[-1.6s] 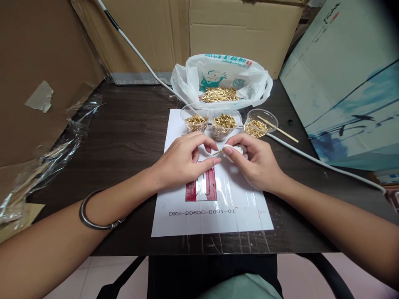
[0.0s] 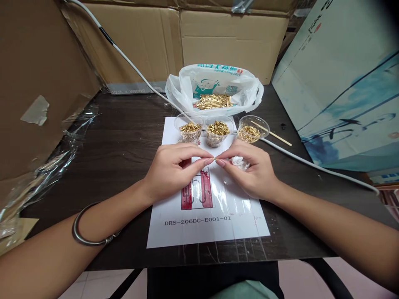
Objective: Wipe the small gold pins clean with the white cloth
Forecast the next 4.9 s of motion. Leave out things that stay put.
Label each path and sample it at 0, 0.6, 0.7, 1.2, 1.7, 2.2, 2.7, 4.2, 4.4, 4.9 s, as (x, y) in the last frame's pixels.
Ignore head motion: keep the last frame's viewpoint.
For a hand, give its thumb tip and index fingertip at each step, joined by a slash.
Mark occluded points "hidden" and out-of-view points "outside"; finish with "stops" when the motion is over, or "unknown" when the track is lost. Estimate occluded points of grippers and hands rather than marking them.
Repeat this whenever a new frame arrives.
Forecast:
crumpled white cloth: (239, 162) (228, 88) (221, 96) (198, 113) (192, 114) (227, 122) (239, 113) (236, 161) stops
small gold pin: (215, 159) (216, 93) hidden hidden hidden hidden hidden hidden hidden hidden
small gold pin: hidden hidden hidden hidden hidden (198, 136) (211, 154) (210, 163) stops
left hand: (211, 162)/(212, 162) (212, 164)/(213, 149) (211, 163)/(213, 150) (211, 164)/(214, 155) (210, 163)/(214, 157) (207, 156)/(208, 157) (210, 159)/(212, 156) (208, 161)/(210, 162) (207, 160)/(209, 162) (211, 164)/(213, 164)
right hand: (219, 164)/(217, 163) (218, 95)/(221, 95) (216, 102)/(219, 101) (190, 131)/(188, 130) (188, 127)/(188, 127) (204, 132)/(204, 137) (222, 126)/(217, 128) (213, 165)/(211, 165) (214, 166)/(211, 164) (215, 164)/(215, 167)

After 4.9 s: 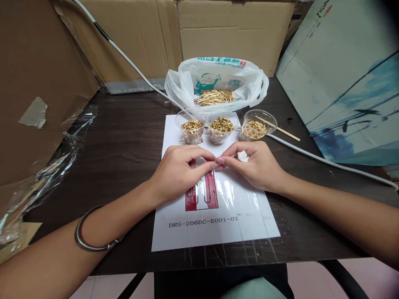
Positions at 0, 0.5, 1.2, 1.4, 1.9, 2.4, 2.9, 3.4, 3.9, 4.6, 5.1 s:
crumpled white cloth: (243, 156) (243, 156) (244, 157) (244, 158) (241, 163) (239, 166) (239, 167) (227, 165) (221, 164) (227, 163) (233, 163)
left hand: (216, 162)/(218, 163) (215, 162)/(221, 164) (215, 166)/(218, 167) (214, 166)/(216, 169) (214, 170)/(215, 171) stops
right hand: (220, 163)/(220, 165) (220, 165)/(219, 169) (222, 162)/(219, 162) (221, 162)/(219, 163) (221, 169)/(219, 169) (220, 171)/(218, 171) (219, 170)/(216, 170) (229, 167)/(226, 166) (223, 164)/(217, 163) (222, 167)/(215, 165) (219, 170)/(215, 169)

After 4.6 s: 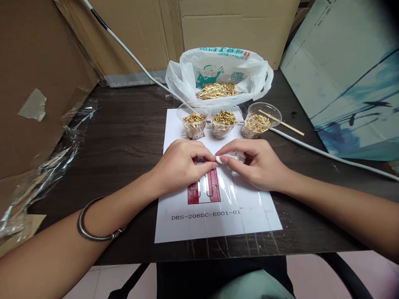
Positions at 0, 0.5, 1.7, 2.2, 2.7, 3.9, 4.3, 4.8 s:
right hand: (225, 161)/(218, 159) (221, 164)/(217, 163) (221, 162)/(219, 159) (221, 160)/(222, 157) (219, 160)/(223, 156) stops

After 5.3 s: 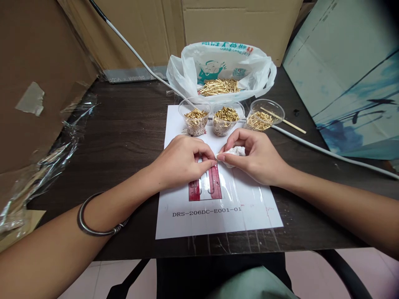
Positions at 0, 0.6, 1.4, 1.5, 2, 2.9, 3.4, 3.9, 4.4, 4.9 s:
crumpled white cloth: (234, 153) (235, 153) (235, 153) (235, 153) (238, 154) (237, 155) (236, 154) (236, 155) (235, 155) (272, 137)
right hand: (221, 157)/(228, 151) (221, 156)/(229, 151) (221, 156)/(229, 151) (221, 156)/(229, 151) (222, 158)/(231, 153) (222, 158)/(230, 153) (221, 158)/(229, 153) (222, 159)/(229, 154) (220, 160)/(227, 153) (255, 137)/(248, 130)

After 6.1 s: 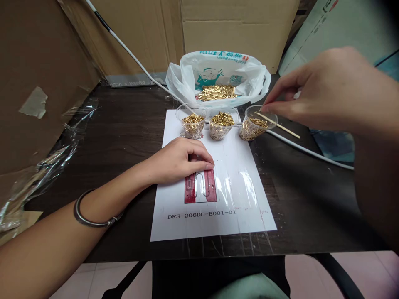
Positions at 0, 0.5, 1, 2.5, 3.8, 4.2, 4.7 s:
crumpled white cloth: (298, 94) (240, 156) (240, 158) (231, 152) (222, 155) (223, 154) (225, 156)
small gold pin: (260, 110) (211, 158) (215, 160) hidden hidden hidden hidden
right hand: (264, 111)/(272, 105) (214, 155)/(214, 159) (218, 161)/(217, 163) (227, 153)/(220, 158) (222, 148)/(219, 151) (222, 150)/(218, 151) (221, 164)/(215, 153)

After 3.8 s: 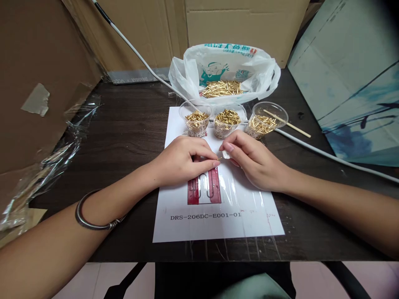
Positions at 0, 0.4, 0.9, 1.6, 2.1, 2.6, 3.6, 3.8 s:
right hand: (227, 147)/(225, 151) (228, 149)/(223, 151) (226, 164)/(219, 153) (222, 157)/(223, 158) (225, 152)/(221, 153) (224, 157)/(220, 158) stops

